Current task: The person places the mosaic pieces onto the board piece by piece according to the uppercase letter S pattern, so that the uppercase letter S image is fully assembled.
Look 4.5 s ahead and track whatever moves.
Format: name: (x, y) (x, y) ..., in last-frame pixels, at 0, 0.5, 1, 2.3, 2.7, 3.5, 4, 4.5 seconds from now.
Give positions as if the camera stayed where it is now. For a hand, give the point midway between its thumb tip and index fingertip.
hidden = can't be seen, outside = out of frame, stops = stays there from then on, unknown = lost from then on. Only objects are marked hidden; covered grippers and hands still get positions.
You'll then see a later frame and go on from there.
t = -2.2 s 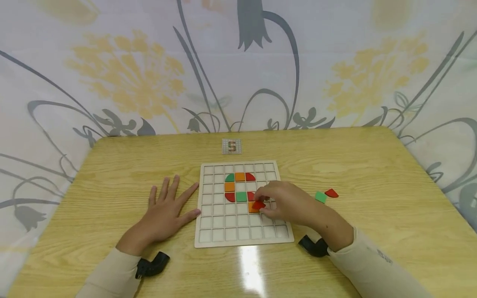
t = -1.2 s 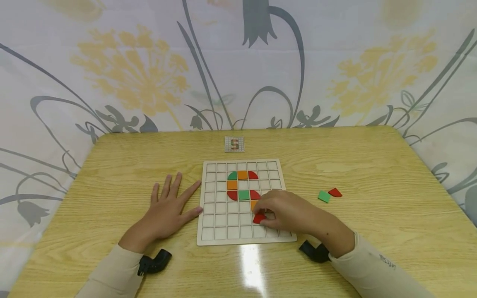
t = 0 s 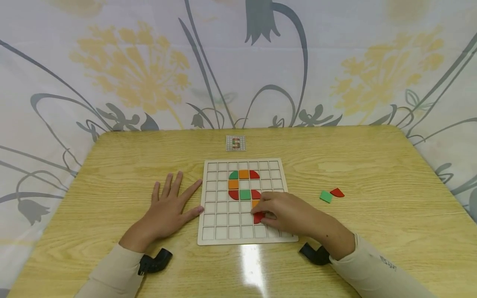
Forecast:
green square mosaic piece: (326, 196) (326, 196) (326, 196) (325, 197) (326, 195) (316, 189) (294, 186) (271, 190)
right hand: (258, 218) (259, 218) (274, 205) (325, 195) (324, 197) (316, 190) (294, 188) (272, 193)

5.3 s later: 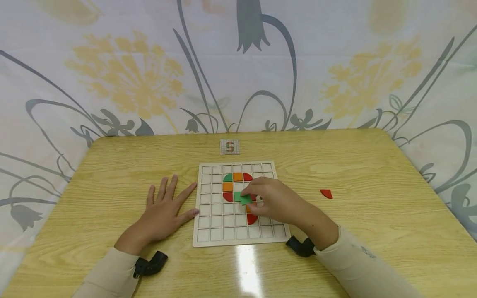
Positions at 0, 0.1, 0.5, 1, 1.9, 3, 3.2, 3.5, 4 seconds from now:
green square mosaic piece: (246, 199) (244, 201) (238, 212) (240, 219) stops
right hand: (247, 202) (244, 204) (240, 215) (242, 222) (241, 223) (240, 222) (240, 222) (243, 210) (277, 189)

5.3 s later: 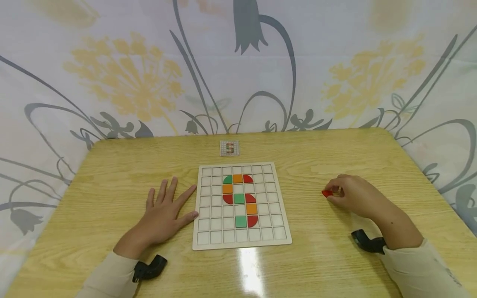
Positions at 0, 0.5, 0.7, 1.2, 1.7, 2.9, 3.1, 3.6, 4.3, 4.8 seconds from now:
red quarter-circle mosaic piece: (327, 193) (326, 194) (326, 193) (325, 194) (324, 193) (284, 184) (276, 184) (248, 184) (230, 202) (231, 207)
right hand: (326, 196) (326, 196) (326, 196) (324, 195) (322, 196) (285, 186) (277, 186) (250, 188) (230, 202) (230, 207)

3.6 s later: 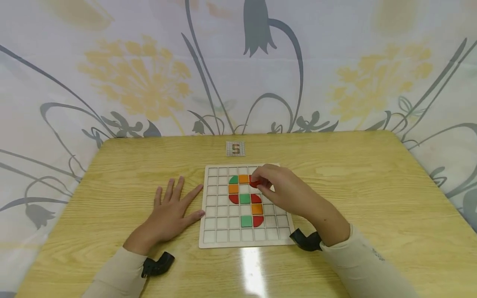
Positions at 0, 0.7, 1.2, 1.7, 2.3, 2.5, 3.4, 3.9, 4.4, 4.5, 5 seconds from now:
red quarter-circle mosaic piece: (255, 184) (236, 201) (237, 206) (236, 212) (236, 216) (236, 217) (234, 220) stops
right hand: (256, 188) (237, 202) (236, 207) (234, 215) (236, 217) (236, 217) (234, 220) stops

